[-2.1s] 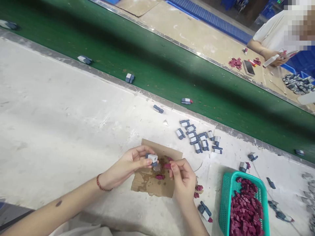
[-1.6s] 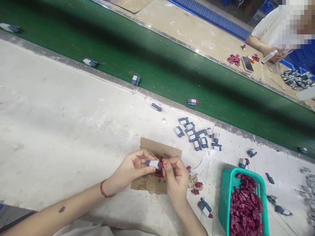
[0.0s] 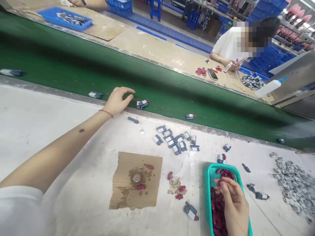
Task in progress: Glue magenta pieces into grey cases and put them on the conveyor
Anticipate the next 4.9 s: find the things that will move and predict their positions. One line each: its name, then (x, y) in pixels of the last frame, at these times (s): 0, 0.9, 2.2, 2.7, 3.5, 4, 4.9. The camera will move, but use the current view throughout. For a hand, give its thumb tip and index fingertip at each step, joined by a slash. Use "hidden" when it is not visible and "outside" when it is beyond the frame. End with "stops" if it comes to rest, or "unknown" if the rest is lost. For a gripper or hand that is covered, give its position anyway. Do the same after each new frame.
grey case: (139, 103) (133, 103) (132, 176) (134, 177) (138, 132) (166, 125) (195, 118)
magenta piece: (218, 183) (165, 172) (150, 177) (147, 182) (147, 133) (168, 128) (198, 121)
grey case: (95, 95) (95, 95) (95, 95) (95, 95) (95, 95) (95, 95) (135, 155)
left hand: (133, 96)/(135, 94) (132, 99)/(137, 101) (131, 176)/(128, 171) (128, 177)/(133, 171) (148, 137)/(146, 131) unknown
right hand: (220, 182)/(219, 178) (163, 166)/(163, 173) (142, 164)/(144, 174) (139, 172)/(138, 175) (196, 175)/(192, 170) (218, 174)/(214, 175) (149, 175)/(153, 181)

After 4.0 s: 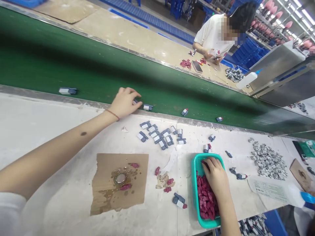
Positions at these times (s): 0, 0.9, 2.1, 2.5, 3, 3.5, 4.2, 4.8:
grey case: (151, 123) (194, 115) stops
magenta piece: (157, 125) (196, 119) stops
grey case: (148, 108) (113, 154) (91, 176) (93, 177) (103, 118) (113, 112) (128, 102) (128, 102)
magenta piece: hidden (129, 177) (86, 180) (89, 181) (112, 123) hidden hidden (130, 105)
grey case: (68, 91) (68, 91) (68, 91) (68, 91) (68, 91) (68, 91) (146, 114) (98, 165)
right hand: (203, 162)/(201, 163) (133, 172)/(139, 178) (110, 174)/(112, 184) (105, 179)/(104, 189) (165, 168)/(162, 168) (210, 171)/(206, 165) (197, 174)/(195, 177) (172, 172)/(171, 172)

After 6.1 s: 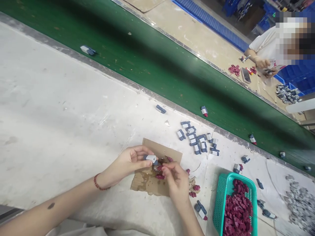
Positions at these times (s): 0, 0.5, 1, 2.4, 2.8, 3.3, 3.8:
grey case: (151, 159) (153, 165) (160, 172) (208, 107) stops
magenta piece: (160, 168) (162, 166) (183, 183) (216, 114) stops
grey case: (88, 50) (88, 50) (88, 50) (139, 74) (155, 142) (155, 164) (163, 175)
magenta piece: hidden hidden hidden (199, 177) (167, 167) (157, 170) (169, 175)
left hand: (156, 164)/(153, 157) (158, 171)/(152, 164) (165, 179)/(161, 170) (142, 78)/(138, 73) (154, 140)/(155, 133) (153, 160)/(154, 153) (161, 171)/(162, 171)
right hand: (164, 166)/(160, 170) (164, 165)/(161, 166) (178, 179)/(171, 177) (207, 176)/(199, 172) (173, 168)/(168, 167) (162, 171)/(154, 172) (176, 176)/(172, 176)

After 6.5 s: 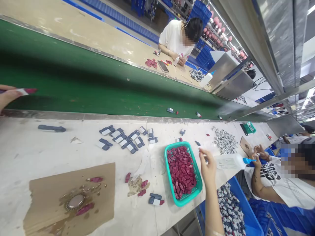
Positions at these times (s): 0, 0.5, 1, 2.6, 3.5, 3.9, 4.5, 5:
grey case: hidden hidden hidden outside outside outside outside (14, 183)
magenta piece: hidden hidden hidden (113, 171) (34, 201) (33, 191) outside (39, 178)
right hand: (200, 153)/(197, 149) (203, 131)/(205, 130) (177, 155)/(171, 152) (125, 167)/(126, 164) (73, 193)/(68, 208) (70, 182)/(76, 189) (52, 186)/(66, 193) (106, 175)/(103, 178)

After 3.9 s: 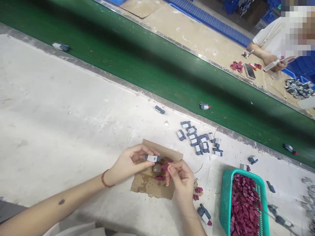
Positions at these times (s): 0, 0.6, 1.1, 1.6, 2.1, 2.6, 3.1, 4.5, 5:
grey case: (152, 158) (155, 168) (175, 168) (253, 128) stops
magenta piece: (165, 167) (162, 169) (190, 173) (201, 99) (201, 99) (201, 99) (201, 99) hidden hidden
grey case: (160, 109) (160, 109) (160, 109) (160, 109) (161, 113) (152, 144) (151, 154) (188, 135) (196, 102)
magenta piece: hidden hidden hidden hidden (226, 184) (155, 172) (155, 170) (199, 140) (204, 103)
left hand: (155, 163)/(151, 158) (155, 168)/(155, 168) (165, 164)/(167, 162) (176, 95)/(174, 90) (162, 117)/(162, 115) (156, 151)/(156, 142) (156, 158)/(153, 151) (184, 134)/(177, 126) (165, 93)/(164, 87)
right hand: (168, 165)/(166, 171) (165, 166)/(164, 172) (191, 177)/(184, 176) (241, 189)/(234, 186) (218, 178)/(212, 174) (160, 167)/(158, 177) (162, 164)/(161, 174) (232, 191)/(225, 182) (247, 202)/(244, 199)

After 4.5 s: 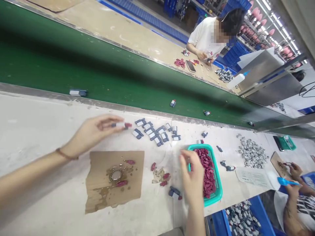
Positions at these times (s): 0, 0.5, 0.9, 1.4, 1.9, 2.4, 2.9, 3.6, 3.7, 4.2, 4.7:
grey case: (118, 125) (114, 92) stops
magenta piece: (128, 125) (117, 90) stops
grey case: (78, 93) (78, 93) (81, 89) (55, 142) (79, 166) (71, 161) (67, 157) (85, 173) (87, 174) (95, 176) (122, 101)
magenta piece: hidden hidden (163, 156) (118, 166) (112, 170) (118, 165) (111, 173) (111, 170) (109, 171) (109, 174) (134, 100)
left hand: (127, 126)/(124, 122) (102, 92)/(101, 86) (97, 93)/(99, 91) (93, 147)/(97, 146) (98, 167)/(107, 166) (93, 160)/(104, 160) (92, 160)/(98, 155) (102, 174)/(112, 175) (104, 174)/(113, 177) (110, 179)/(107, 190) (131, 103)/(132, 98)
right hand: (181, 158)/(177, 154) (199, 162)/(199, 162) (165, 155)/(164, 154) (119, 164)/(121, 163) (110, 169)/(111, 165) (116, 162)/(115, 161) (112, 171)/(110, 174) (113, 169)/(113, 169) (110, 170)/(110, 170) (110, 175)/(104, 176) (195, 164)/(191, 162)

